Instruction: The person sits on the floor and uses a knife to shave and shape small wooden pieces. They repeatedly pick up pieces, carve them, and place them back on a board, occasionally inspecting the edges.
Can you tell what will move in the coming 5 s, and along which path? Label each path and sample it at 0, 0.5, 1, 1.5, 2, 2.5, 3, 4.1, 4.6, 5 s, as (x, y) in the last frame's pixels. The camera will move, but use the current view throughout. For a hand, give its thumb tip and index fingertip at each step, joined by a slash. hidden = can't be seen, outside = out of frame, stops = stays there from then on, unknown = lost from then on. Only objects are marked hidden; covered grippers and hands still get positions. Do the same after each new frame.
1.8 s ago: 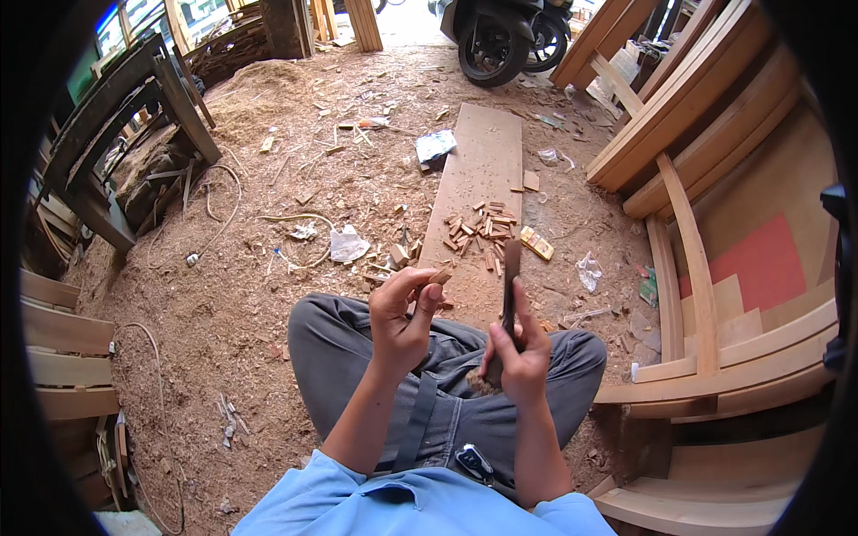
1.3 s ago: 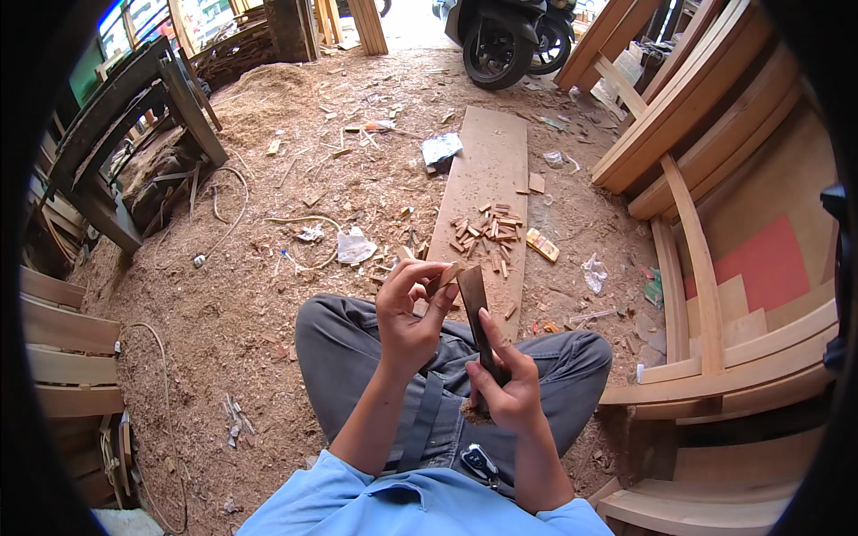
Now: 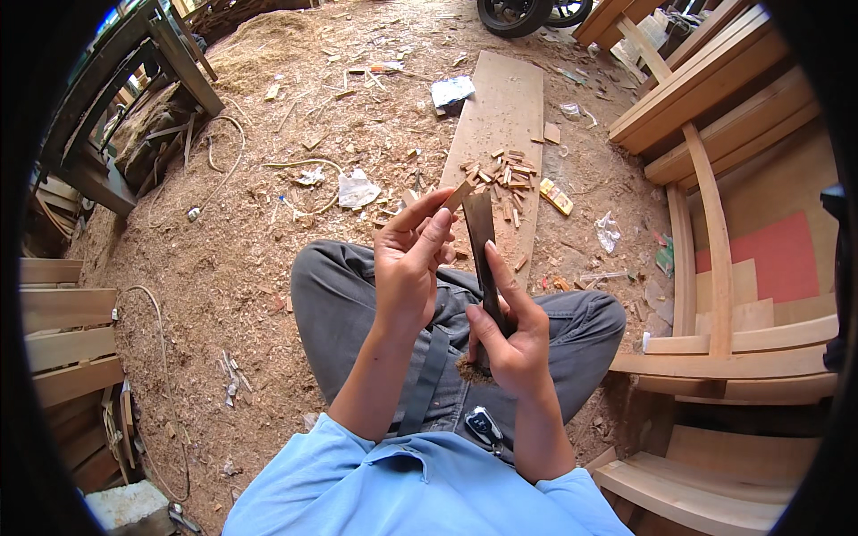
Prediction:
metal chisel with wooden handle: (488, 279) (476, 280) (478, 280) (479, 277) (493, 252) (484, 265) stops
small wooden peg: (456, 198) (450, 190) (450, 191) (456, 191) (479, 227) (469, 243) stops
left hand: (444, 217)/(446, 193) (438, 210)/(438, 190) (431, 209)/(433, 192) (440, 202)/(443, 194) (478, 225)/(477, 230) (466, 242)/(461, 239) (465, 246)/(460, 241) (464, 251)/(462, 248) stops
right hand: (472, 313)/(487, 248) (464, 317)/(476, 252) (468, 320)/(477, 257) (470, 307)/(479, 248) (484, 260)/(493, 232) (480, 276)/(486, 255) stops

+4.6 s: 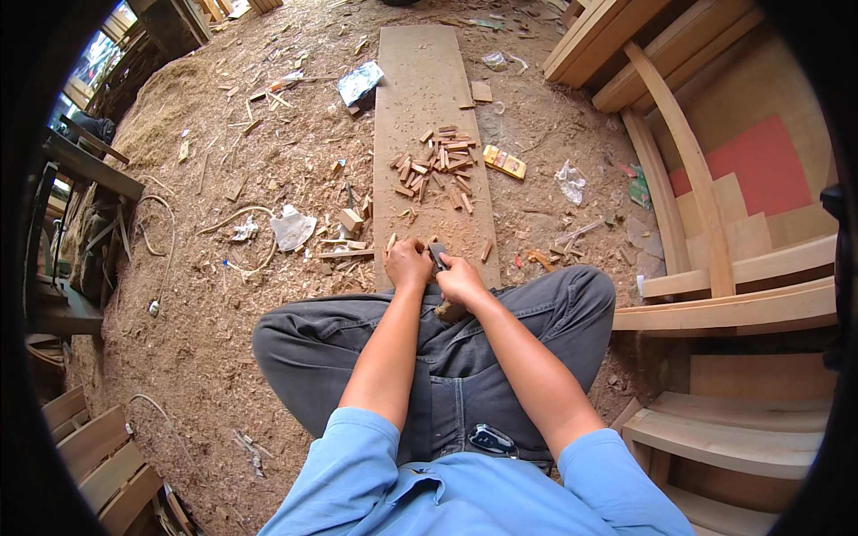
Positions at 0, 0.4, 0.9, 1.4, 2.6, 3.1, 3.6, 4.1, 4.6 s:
metal chisel with wooden handle: (441, 269) (442, 267) (446, 265) (445, 262) (449, 262) (446, 264) (444, 259) (443, 255) (445, 238)
right hand: (444, 278)/(444, 256) (444, 276)/(443, 257) (449, 270)/(447, 247) (442, 265)/(447, 248) (448, 267)/(449, 247) (444, 270)/(446, 254) (444, 267)/(444, 246) (441, 258)/(442, 246) (433, 245)/(446, 228)

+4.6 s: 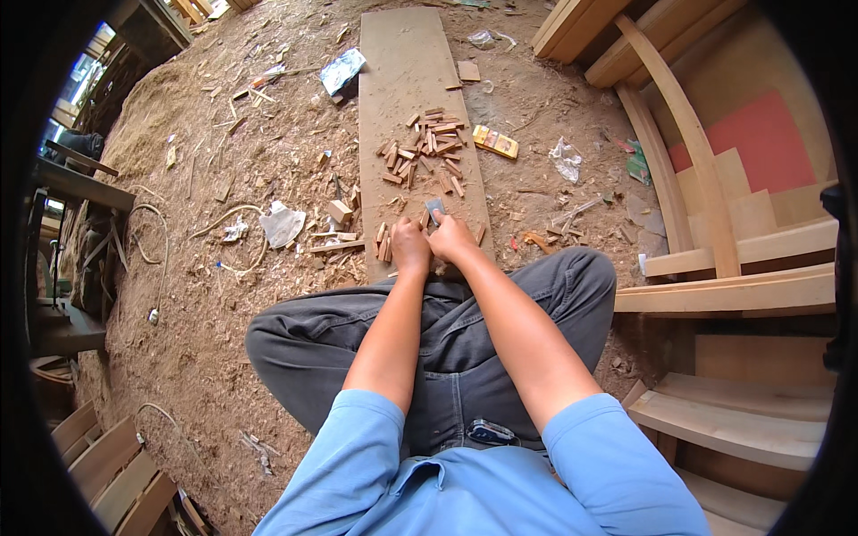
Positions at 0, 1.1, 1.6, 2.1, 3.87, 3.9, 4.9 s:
metal chisel with wooden handle: (437, 224) (438, 241) (437, 236) (434, 225) (448, 238) (448, 239) (440, 235)
right hand: (425, 231)/(438, 213) (434, 244)/(436, 228) (433, 239)/(436, 223) (429, 231)/(433, 214) (449, 247)/(446, 227) (449, 247)/(446, 228) (443, 242)/(436, 221)

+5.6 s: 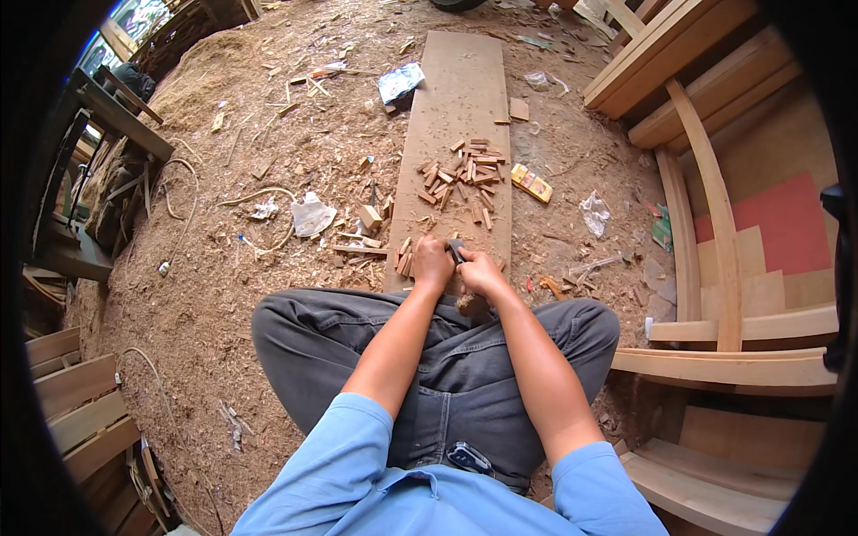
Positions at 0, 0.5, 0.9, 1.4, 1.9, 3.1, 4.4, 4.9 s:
right hand: (459, 268)/(459, 250) (464, 269)/(460, 252) (462, 268)/(460, 253) (447, 254)/(453, 246) (446, 249)/(454, 248) (450, 247)/(465, 240) (447, 249)/(456, 246) (443, 254)/(459, 245)

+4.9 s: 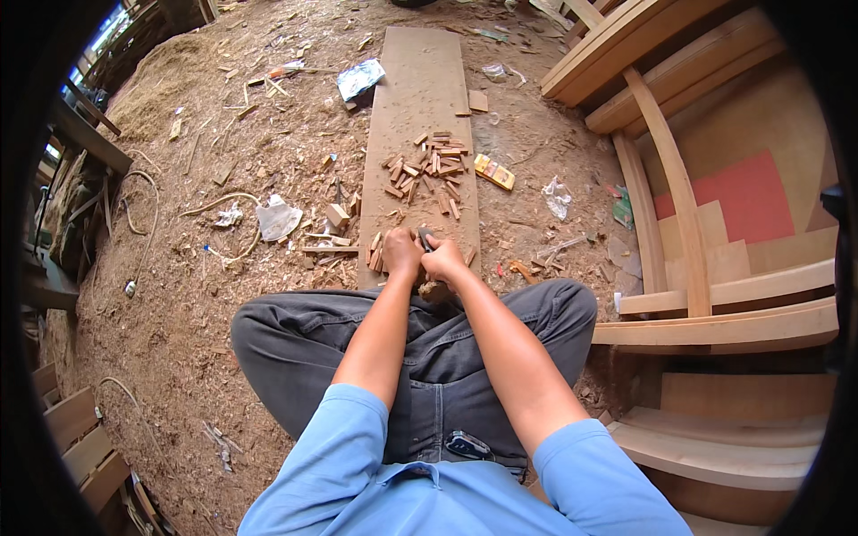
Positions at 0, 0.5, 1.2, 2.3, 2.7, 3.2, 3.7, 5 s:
metal chisel with wooden handle: (428, 248) (428, 248) (424, 250) (428, 248) (424, 243) (426, 241) (425, 247) (441, 212)
small wooden peg: (414, 236) (414, 236) (413, 236) (414, 237) (410, 235) (413, 239) (412, 235) (414, 190)
left hand: (416, 239)/(411, 239) (415, 239)/(411, 240) (412, 240)/(409, 240) (417, 241)/(409, 241) (415, 238)/(408, 239) (416, 241)/(409, 242) (414, 241)/(408, 241) (403, 195)/(407, 187)
right hand: (414, 246)/(427, 237) (414, 249)/(427, 240) (412, 251)/(426, 244) (414, 246)/(426, 241) (415, 244)/(425, 241) (416, 245)/(429, 232) (414, 248)/(427, 240) (432, 223)/(442, 197)

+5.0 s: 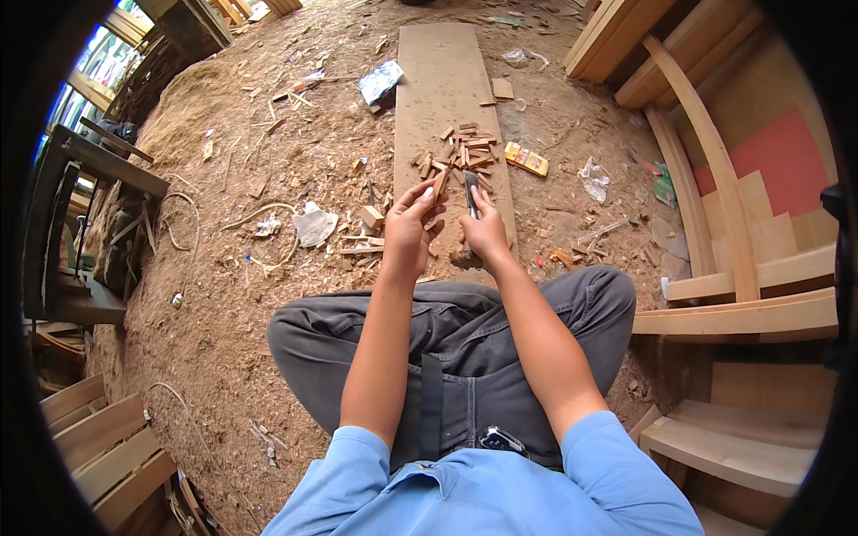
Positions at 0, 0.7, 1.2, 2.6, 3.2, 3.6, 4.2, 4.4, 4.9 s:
metal chisel with wooden handle: (472, 205) (465, 201) (461, 202) (456, 202) (464, 196) (487, 185) (469, 214) (474, 212) (460, 210)
small wooden peg: (438, 185) (419, 184) (412, 195) (417, 204) (429, 203) (448, 208) (440, 200) (444, 195) (424, 200)
left hand: (427, 191)/(432, 183) (402, 193)/(412, 191) (398, 193)/(413, 197) (418, 202)/(413, 194) (424, 202)/(420, 192) (441, 211)/(436, 196) (433, 196)/(437, 192) (449, 204)/(449, 198) (423, 204)/(424, 199)
right hand: (463, 217)/(473, 189) (453, 217)/(464, 184) (452, 219)/(460, 186) (449, 221)/(454, 186) (445, 212)/(468, 173) (460, 200)/(491, 168) (459, 210)/(468, 190) (462, 208)/(472, 188) (445, 227)/(459, 194)

